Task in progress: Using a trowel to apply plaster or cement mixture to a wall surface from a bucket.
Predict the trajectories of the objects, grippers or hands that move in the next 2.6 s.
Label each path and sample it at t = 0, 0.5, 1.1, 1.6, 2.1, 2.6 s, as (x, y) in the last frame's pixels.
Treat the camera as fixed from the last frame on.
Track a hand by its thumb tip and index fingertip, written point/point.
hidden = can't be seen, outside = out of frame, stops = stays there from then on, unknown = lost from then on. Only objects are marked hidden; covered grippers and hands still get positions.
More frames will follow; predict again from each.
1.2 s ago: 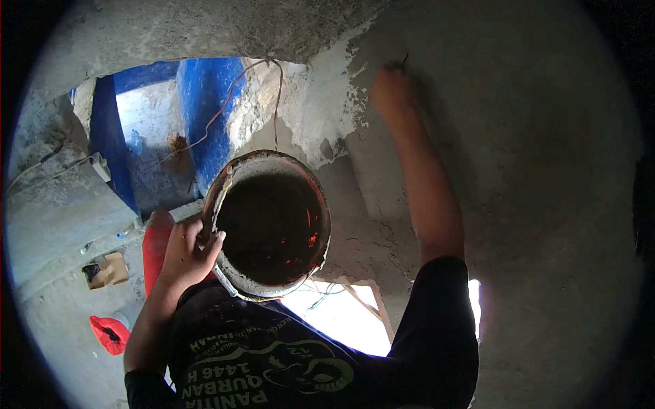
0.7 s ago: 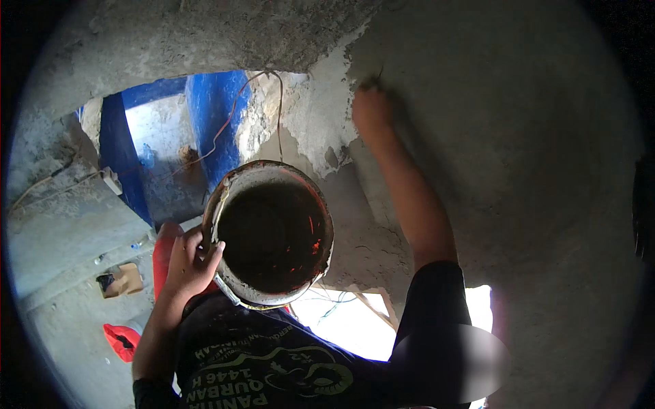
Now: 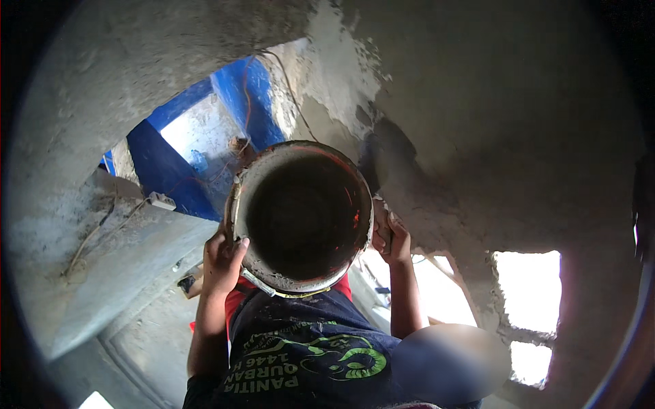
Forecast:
cement-coated bucket: (300, 219) (301, 211) (335, 227) (333, 224) (299, 225) (282, 232)
plastering trowel: (385, 174) (411, 209) (346, 229) (337, 225) (375, 202) (366, 77)
left hand: (247, 244)/(243, 234) (242, 196)/(232, 202) (299, 218)/(295, 211) (301, 212)/(281, 216) (247, 230)/(242, 217) (227, 250)/(224, 239)
right hand: (392, 214)/(377, 206) (416, 245)/(395, 233) (376, 242)/(374, 239) (351, 244)/(348, 245) (396, 255)/(387, 227) (346, 124)/(350, 124)

